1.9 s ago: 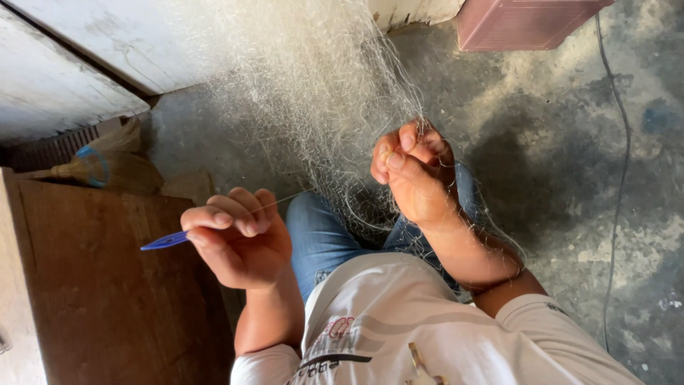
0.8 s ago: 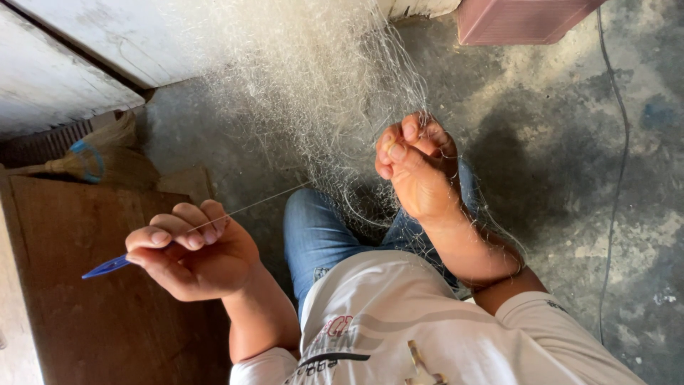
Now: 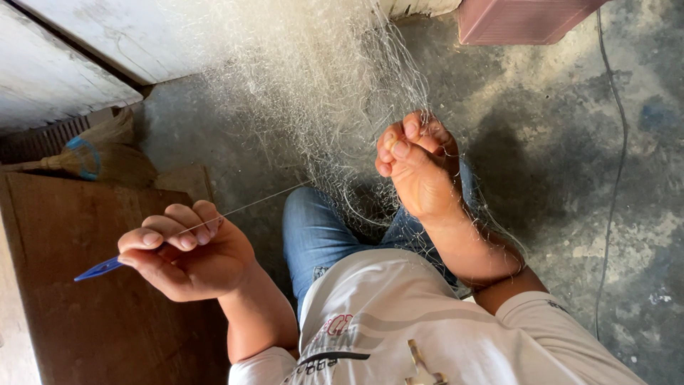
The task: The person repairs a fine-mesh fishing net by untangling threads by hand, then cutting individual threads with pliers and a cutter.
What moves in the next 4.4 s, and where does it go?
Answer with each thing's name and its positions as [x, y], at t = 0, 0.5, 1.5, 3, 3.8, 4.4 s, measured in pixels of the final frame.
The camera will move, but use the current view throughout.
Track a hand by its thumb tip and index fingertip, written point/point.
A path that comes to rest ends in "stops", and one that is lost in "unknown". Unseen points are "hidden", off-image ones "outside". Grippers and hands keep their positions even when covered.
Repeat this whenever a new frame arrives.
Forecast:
blue plastic netting needle: [114, 263] [316, 174] [394, 203] [322, 297] [340, 251] [363, 254]
white fine-mesh fishing net: [321, 77] [310, 81] [308, 82] [302, 90] [300, 95] [306, 93]
left hand: [127, 260]/[160, 244] [304, 182]/[308, 169] [370, 207]/[399, 205] [337, 299]/[349, 287] [345, 233]/[358, 220] [366, 252]/[386, 226]
right hand: [394, 147]/[411, 140] [383, 161]/[402, 148] [378, 162]/[397, 158] [379, 178]/[400, 160] [376, 165]/[403, 153] [375, 196]/[406, 162]

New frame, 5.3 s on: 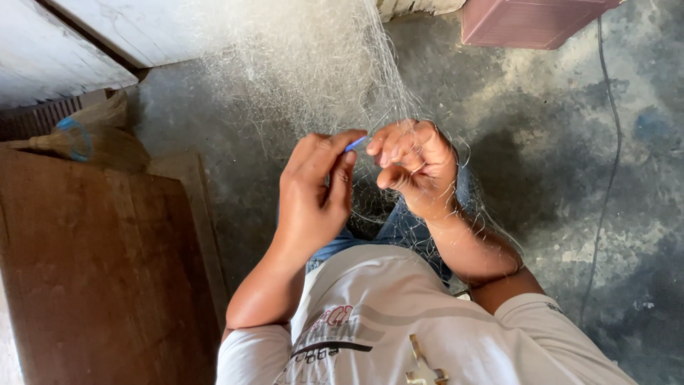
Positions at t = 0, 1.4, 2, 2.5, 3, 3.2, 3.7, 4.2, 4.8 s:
blue plastic netting needle: [352, 145] [370, 156] [380, 157] [334, 196] [368, 223] [371, 239] [370, 148] [380, 158] [276, 235]
white fine-mesh fishing net: [315, 73] [313, 69] [318, 68] [325, 72] [321, 70] [322, 69] [318, 64] [314, 56] [322, 65]
left hand: [350, 152]/[364, 130] [358, 158]/[364, 152] [400, 176]/[405, 181] [330, 212]/[339, 205] [377, 221]/[392, 210] [378, 231]/[396, 228] [355, 168]/[356, 155] [369, 158]/[372, 154] [294, 234]/[299, 223]
right hand: [379, 182]/[397, 160] [459, 166]/[412, 158] [416, 150]/[397, 151] [427, 159]/[419, 146] [418, 165]/[418, 150] [401, 164]/[417, 146] [417, 164]/[416, 144] [456, 146]/[404, 151] [425, 164]/[413, 134]

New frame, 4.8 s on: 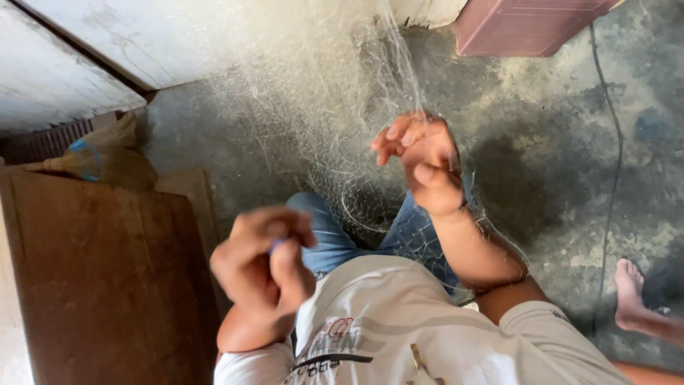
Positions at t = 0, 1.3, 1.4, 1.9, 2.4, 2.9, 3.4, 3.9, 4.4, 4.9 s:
blue plastic netting needle: [277, 245] [296, 138] [302, 143] [306, 146] [325, 141] [336, 140] [361, 137] [378, 140] [397, 219] [404, 245]
white fine-mesh fishing net: [318, 83] [318, 70] [316, 73] [321, 78] [323, 78] [328, 76] [343, 75] [333, 79] [344, 80] [343, 82]
left hand: [294, 243]/[300, 233] [324, 149]/[324, 153] [330, 148]/[331, 153] [334, 151]/[336, 155] [355, 142]/[354, 144] [366, 138]/[366, 143] [394, 131]/[394, 134] [412, 138]/[410, 140] [421, 206]/[409, 167] [425, 236]/[425, 201]
right hand: [420, 173]/[408, 144] [522, 99]/[422, 90] [486, 108]/[412, 90] [422, 130]/[421, 126] [456, 111]/[446, 96] [454, 118]/[448, 120] [512, 133]/[499, 142] [529, 124]/[514, 131] [517, 143]/[503, 148] [526, 153]/[503, 137]

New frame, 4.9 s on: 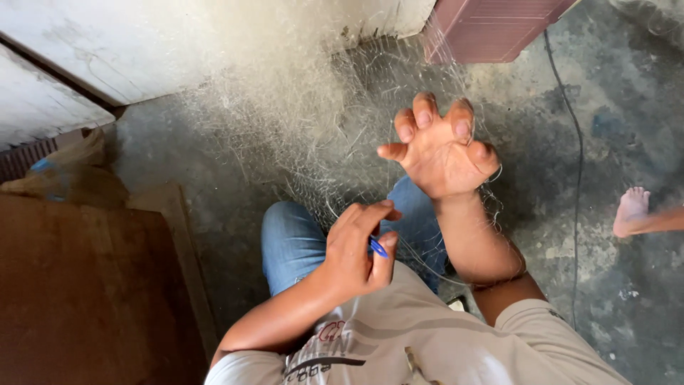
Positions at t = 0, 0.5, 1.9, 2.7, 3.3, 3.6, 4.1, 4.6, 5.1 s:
blue plastic netting needle: [376, 246] [398, 220] [423, 259] [229, 370] [305, 130] [297, 132] [294, 140] [209, 234] [364, 338]
white fine-mesh fishing net: [308, 91] [284, 90] [289, 85] [295, 81] [297, 89] [296, 90] [281, 89] [285, 90] [287, 93]
left hand: [396, 236]/[393, 202] [405, 201]/[399, 186] [424, 241]/[426, 223] [279, 307]/[264, 297] [339, 128]/[341, 131] [331, 132]/[332, 135] [327, 135]/[328, 138] [217, 233]/[242, 202] [360, 373]/[396, 362]
right hand: [483, 151]/[461, 137] [464, 170]/[427, 159] [378, 175]/[410, 156] [396, 169]/[420, 156] [411, 139]/[428, 132] [415, 130]/[433, 124] [410, 150]/[423, 139] [416, 171]/[426, 154] [407, 178]/[417, 163]

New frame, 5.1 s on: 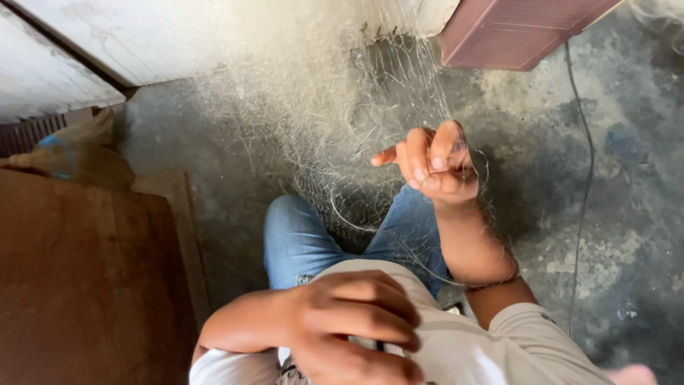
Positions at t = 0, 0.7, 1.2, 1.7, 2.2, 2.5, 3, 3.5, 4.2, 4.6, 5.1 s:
blue plastic netting needle: [381, 345] [455, 331] [503, 328] [438, 222] [409, 132] [442, 160] [511, 274] [399, 144] [426, 181] [434, 177] [438, 194]
left hand: [376, 381]/[411, 372] [443, 328]/[458, 323] [482, 322]/[508, 313] [405, 214]/[432, 227] [402, 138]/[399, 131] [439, 165]/[449, 164] [511, 282]/[533, 278] [379, 158]/[389, 148] [421, 186]/[433, 176] [426, 189]/[443, 172] [449, 223]/[468, 223]
right hand: [428, 181]/[441, 167] [445, 167]/[470, 153] [429, 164]/[458, 146] [444, 157]/[466, 148] [439, 180]/[465, 164] [444, 188]/[459, 168] [428, 163]/[452, 152] [475, 141]/[447, 144] [462, 157]/[463, 144] [481, 161]/[484, 140] [464, 161]/[475, 149]

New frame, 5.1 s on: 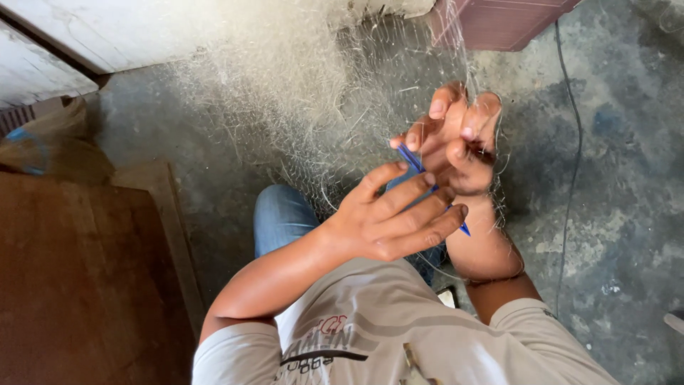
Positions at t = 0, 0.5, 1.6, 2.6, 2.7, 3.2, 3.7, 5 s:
blue plastic netting needle: [433, 187] [455, 231] [461, 247] [377, 252] [381, 269] [461, 291] [456, 304] [376, 141]
left hand: [445, 218]/[464, 216] [457, 266]/[477, 263] [462, 279]/[475, 276] [377, 275]/[382, 266] [380, 295]/[382, 290] [459, 326]/[467, 323] [462, 344]/[471, 343] [365, 146]/[365, 141]
right hand: [459, 151]/[470, 138] [459, 126]/[469, 124] [465, 117]/[471, 113] [476, 121]/[482, 114] [466, 124]/[475, 117] [435, 141]/[457, 132] [430, 128]/[452, 125] [421, 126]/[435, 131]

